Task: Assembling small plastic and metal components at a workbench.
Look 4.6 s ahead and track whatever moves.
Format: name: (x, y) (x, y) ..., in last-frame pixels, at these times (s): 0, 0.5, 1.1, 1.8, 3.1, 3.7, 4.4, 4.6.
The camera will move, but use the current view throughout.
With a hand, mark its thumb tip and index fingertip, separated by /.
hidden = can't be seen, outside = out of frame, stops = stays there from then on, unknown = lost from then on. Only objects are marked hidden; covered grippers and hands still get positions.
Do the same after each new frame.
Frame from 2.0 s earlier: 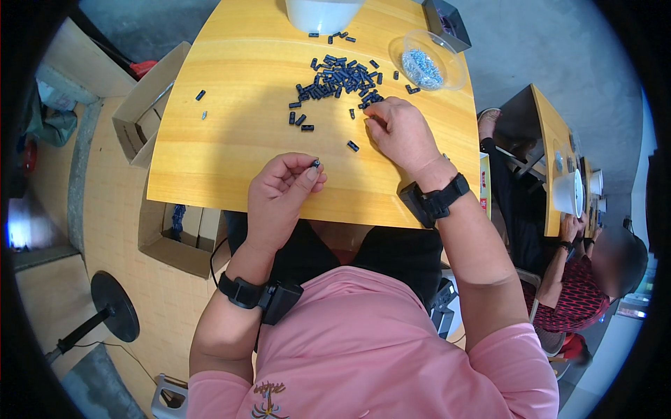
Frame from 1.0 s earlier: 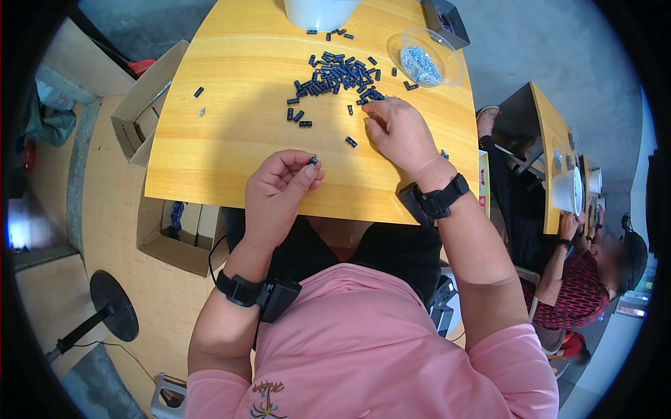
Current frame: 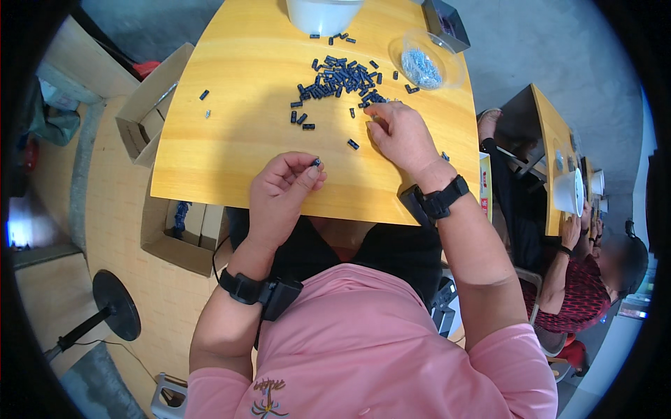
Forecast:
black plastic clip piece: (316, 162) (309, 159) (336, 162) (346, 183) (326, 174) (344, 178) (359, 183) (358, 178)
narrow black plastic piece: (352, 113) (352, 113) (352, 113) (352, 113) (353, 112) (362, 163) (367, 174) (368, 172)
left hand: (313, 170)/(315, 161) (306, 166)/(309, 158) (330, 170)/(333, 160) (341, 183)/(345, 179) (324, 178)/(327, 174) (340, 188)/(342, 178) (356, 190)/(356, 184) (356, 187)/(355, 183)
right hand: (374, 125)/(372, 116) (382, 126)/(382, 119) (382, 148)/(379, 134) (353, 195)/(352, 173) (358, 112)/(361, 112) (363, 169)/(364, 166) (366, 176)/(371, 179) (367, 174)/(371, 175)

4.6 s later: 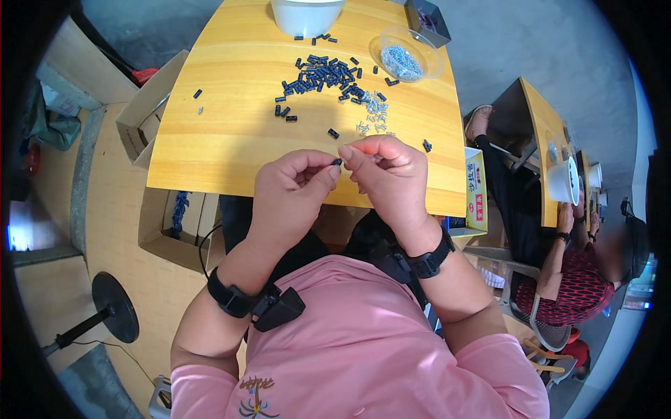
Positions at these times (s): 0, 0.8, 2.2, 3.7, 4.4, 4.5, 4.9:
black plastic clip piece: (337, 161) (332, 161) (327, 216) hidden (323, 197) (318, 204) (243, 189)
left hand: (334, 169)/(334, 166) (328, 164)/(336, 163) (324, 214)/(337, 219) (324, 198)/(332, 197) (318, 197)/(326, 196) (298, 200)/(308, 200) (239, 195)/(248, 196)
right hand: (344, 156)/(348, 157) (345, 180)/(342, 149) (330, 228)/(338, 218) (330, 212)/(335, 206) (327, 213)/(336, 209) (331, 216)/(340, 210) (328, 209)/(332, 198)

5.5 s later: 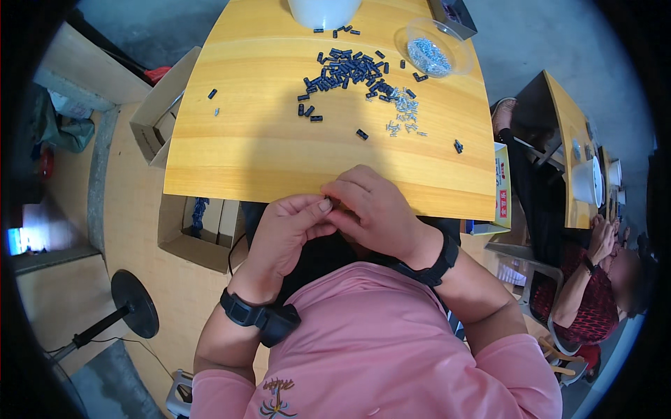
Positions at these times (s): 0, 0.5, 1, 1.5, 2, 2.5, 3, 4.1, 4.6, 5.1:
black plastic clip piece: (327, 199) (237, 213) (186, 222) hidden hidden hidden hidden hidden hidden hidden
black plastic clip piece: (362, 134) (362, 134) (362, 134) (362, 134) (356, 154) (349, 176) (353, 188) (345, 178) stops
left hand: (322, 199)/(335, 200) (331, 202)/(343, 199) (180, 222)/(190, 220) (151, 209)/(155, 205) (306, 162)/(309, 151) (332, 161)/(343, 170) (347, 176)/(352, 187) (342, 183)/(348, 179) stops
right hand: (332, 214)/(331, 191) (337, 222)/(340, 208) (345, 204)/(342, 194) (354, 192)/(352, 181) (363, 140)/(368, 138) (353, 182)/(354, 169) (357, 200)/(355, 180) (401, 133)/(403, 132) (409, 141)/(409, 140) (390, 132)/(394, 136)

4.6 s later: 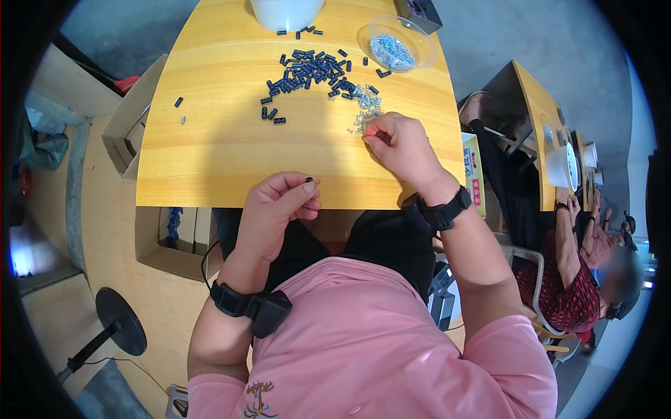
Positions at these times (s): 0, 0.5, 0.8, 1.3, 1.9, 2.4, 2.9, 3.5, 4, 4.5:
small metal spring: hidden hidden hidden hidden hidden hidden hidden (341, 143) (325, 161) (318, 174)
right hand: (373, 136)/(374, 135) (354, 129)/(359, 132) (352, 128)/(356, 131) (361, 135)/(358, 134) (360, 136)/(359, 134) (361, 135)/(359, 131) (362, 134)/(362, 133) (350, 150)/(354, 147) (338, 163)/(339, 158) (326, 174)/(326, 168)

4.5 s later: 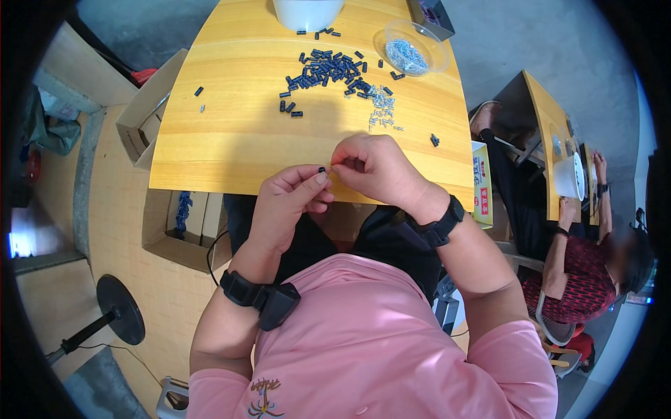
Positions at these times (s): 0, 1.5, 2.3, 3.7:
black plastic clip piece: (322, 170) (328, 167) (331, 171) (282, 150)
small metal spring: (331, 167) (333, 160) (331, 167) (286, 151)
left hand: (319, 174)/(326, 170) (327, 174)/(329, 165) (331, 178)/(333, 174) (279, 151)/(286, 150)
right hand: (339, 167)/(340, 161) (340, 161)/(343, 157) (335, 174)/(339, 168) (332, 133)/(329, 122)

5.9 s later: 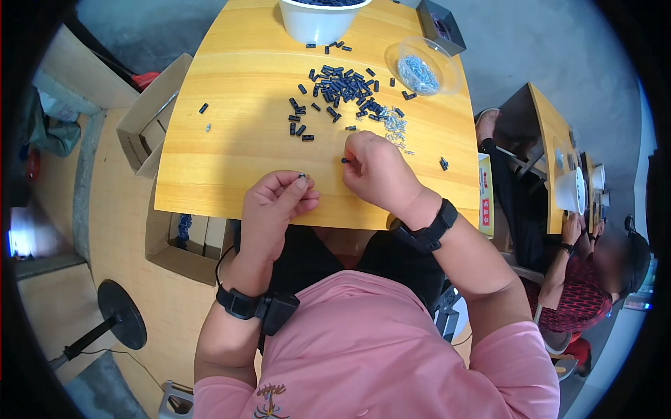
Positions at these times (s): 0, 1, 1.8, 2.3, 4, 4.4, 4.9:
black plastic clip piece: (345, 160) (336, 174) (333, 184) (329, 186) stops
right hand: (353, 162)/(357, 157) (343, 178)/(340, 170) (339, 189)/(337, 181) (335, 191)/(334, 184) stops

